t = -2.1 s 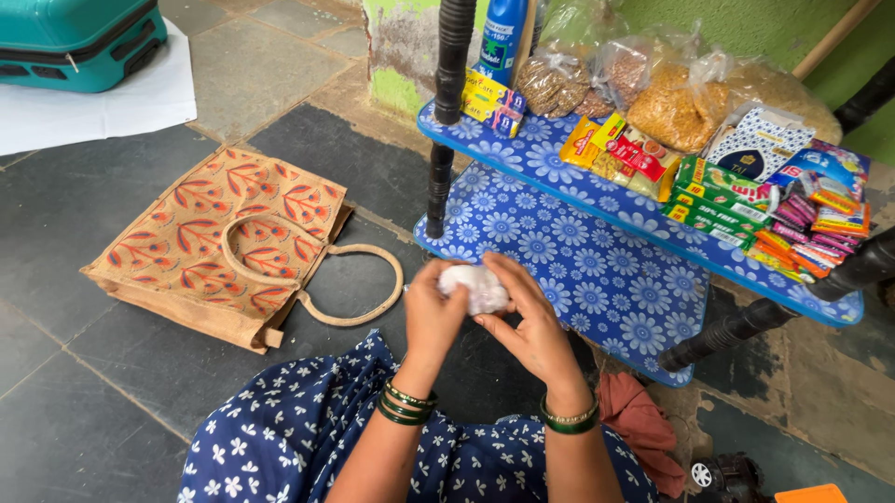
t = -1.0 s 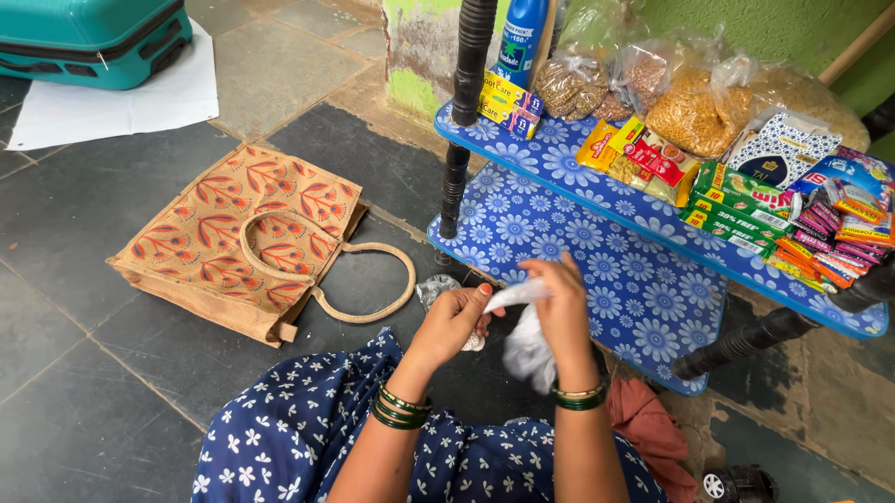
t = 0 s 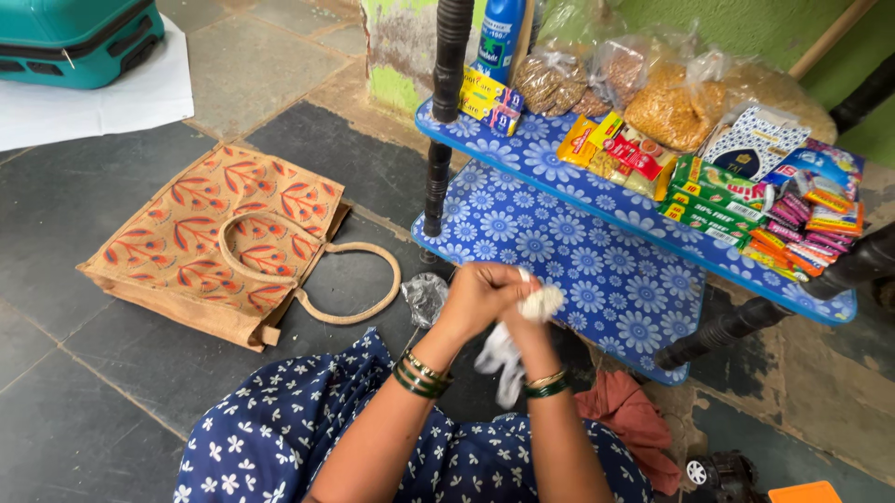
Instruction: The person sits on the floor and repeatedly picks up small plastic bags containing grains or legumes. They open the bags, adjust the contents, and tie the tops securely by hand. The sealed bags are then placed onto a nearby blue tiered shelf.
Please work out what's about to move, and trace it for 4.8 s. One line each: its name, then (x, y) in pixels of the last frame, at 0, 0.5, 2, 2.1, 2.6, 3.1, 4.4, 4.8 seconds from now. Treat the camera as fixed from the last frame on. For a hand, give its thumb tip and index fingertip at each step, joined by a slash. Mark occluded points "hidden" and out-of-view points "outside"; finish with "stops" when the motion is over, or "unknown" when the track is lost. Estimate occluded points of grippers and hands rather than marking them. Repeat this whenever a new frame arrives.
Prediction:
small white plastic bag of white grains: (536, 306) (487, 303) (493, 313) (488, 305) (474, 310) (476, 276) (478, 269) (478, 288)
left hand: (532, 287)/(535, 283) (486, 289)/(488, 286) (472, 312)/(486, 298) (468, 306)/(480, 292) (459, 298)/(460, 297) (466, 292)/(458, 289) (467, 295)/(462, 261) (476, 292)/(452, 272)
right hand: (493, 288)/(495, 273) (497, 311)/(495, 299) (498, 292)/(500, 282) (498, 292)/(494, 283) (484, 292)/(478, 286) (470, 301)/(473, 281) (475, 293)/(479, 288) (491, 282)/(487, 281)

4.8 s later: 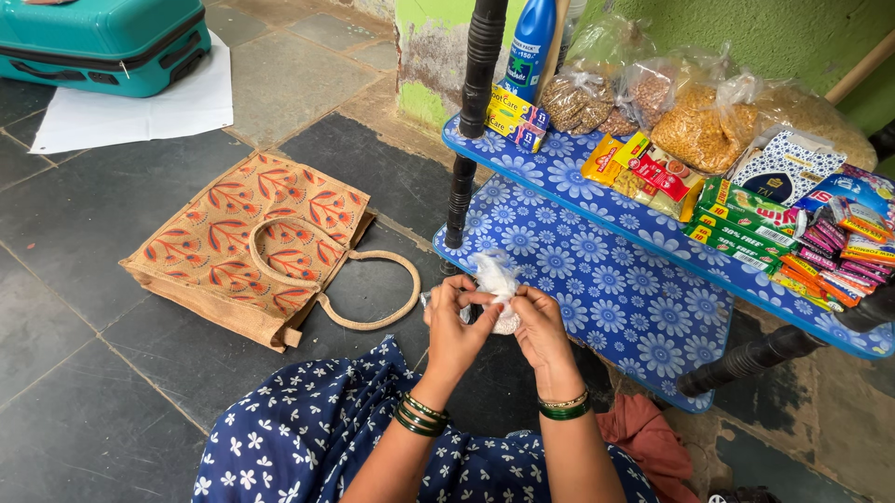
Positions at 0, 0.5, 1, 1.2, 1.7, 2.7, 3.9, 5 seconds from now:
small white plastic bag of white grains: (499, 303) (497, 291) (492, 287) (482, 311) (485, 324) (523, 333) (560, 333) (539, 302)
left hand: (497, 307)/(474, 286) (486, 304)/(480, 293) (490, 304)/(482, 295) (486, 306)/(475, 297) (481, 302)/(474, 279) (523, 319)/(530, 308) (559, 335)/(547, 338) (535, 300)/(537, 290)
right hand: (513, 298)/(508, 297) (493, 304)/(500, 299) (503, 295)/(503, 280) (493, 300)/(487, 285) (488, 308)/(483, 296) (532, 299)/(527, 288) (583, 286)/(580, 284) (567, 290)/(567, 288)

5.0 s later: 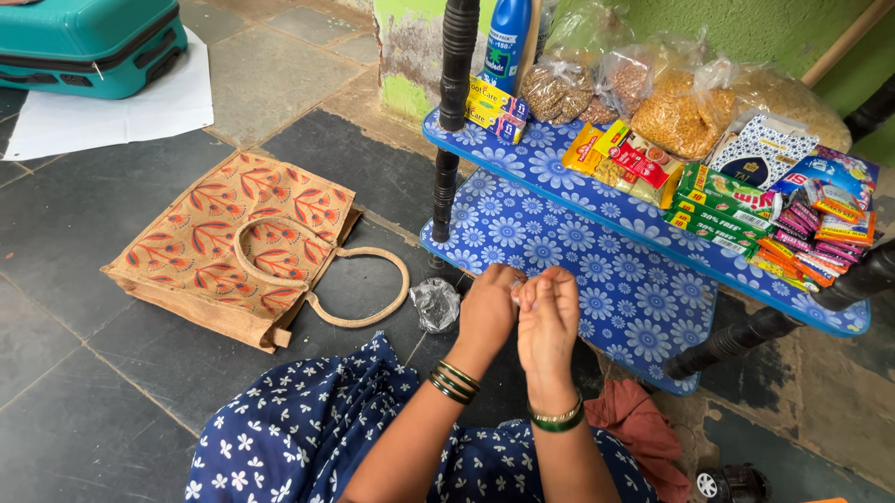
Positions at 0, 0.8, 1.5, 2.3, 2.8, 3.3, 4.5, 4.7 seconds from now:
small white plastic bag of white grains: (519, 291) (484, 269) (516, 280) (512, 275) (487, 267) (509, 285) stops
left hand: (516, 289)/(518, 279) (484, 275)/(479, 244) (511, 297)/(506, 273) (509, 290)/(495, 258) (464, 259)/(484, 260) (506, 288)/(510, 281) (505, 280)/(516, 279) (502, 279)/(500, 274)
right hand: (546, 277)/(545, 276) (501, 290)/(504, 262) (547, 276)/(530, 263) (530, 279)/(525, 274) (528, 284)/(537, 263) (534, 275)/(523, 263) (531, 278)/(527, 261) (526, 280)/(524, 253)

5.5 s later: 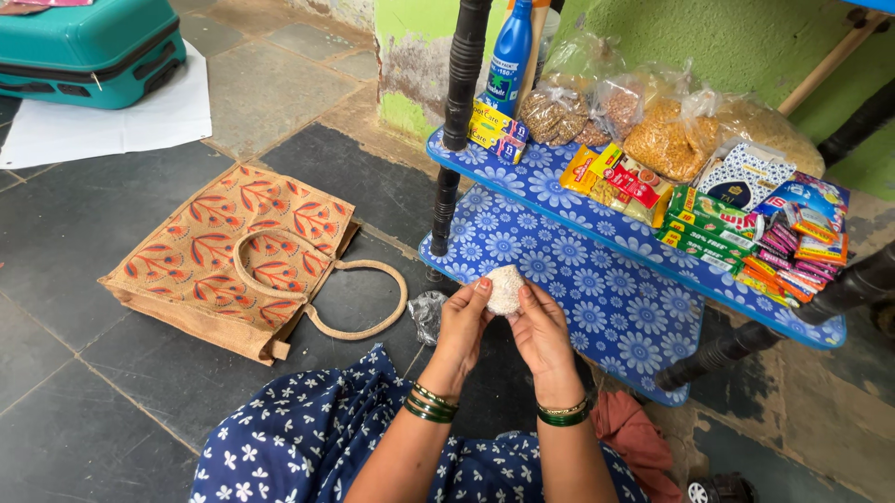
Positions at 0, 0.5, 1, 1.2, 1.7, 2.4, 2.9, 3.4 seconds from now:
small white plastic bag of white grains: (503, 289) (512, 269) (550, 226) (568, 196) (597, 117) stops
left hand: (484, 281)/(500, 281) (493, 263)/(496, 258) (533, 227)/(529, 212) (546, 200)/(545, 181) (575, 140)/(576, 101) (576, 144)/(581, 91) (581, 142)/(584, 112) (578, 138)/(580, 104)
right hand: (527, 290)/(516, 277) (534, 278)/(529, 269) (575, 233)/(573, 223) (593, 208)/(592, 199) (613, 127)/(621, 120) (602, 116)/(606, 113) (604, 129)/(598, 118) (613, 118)/(610, 103)

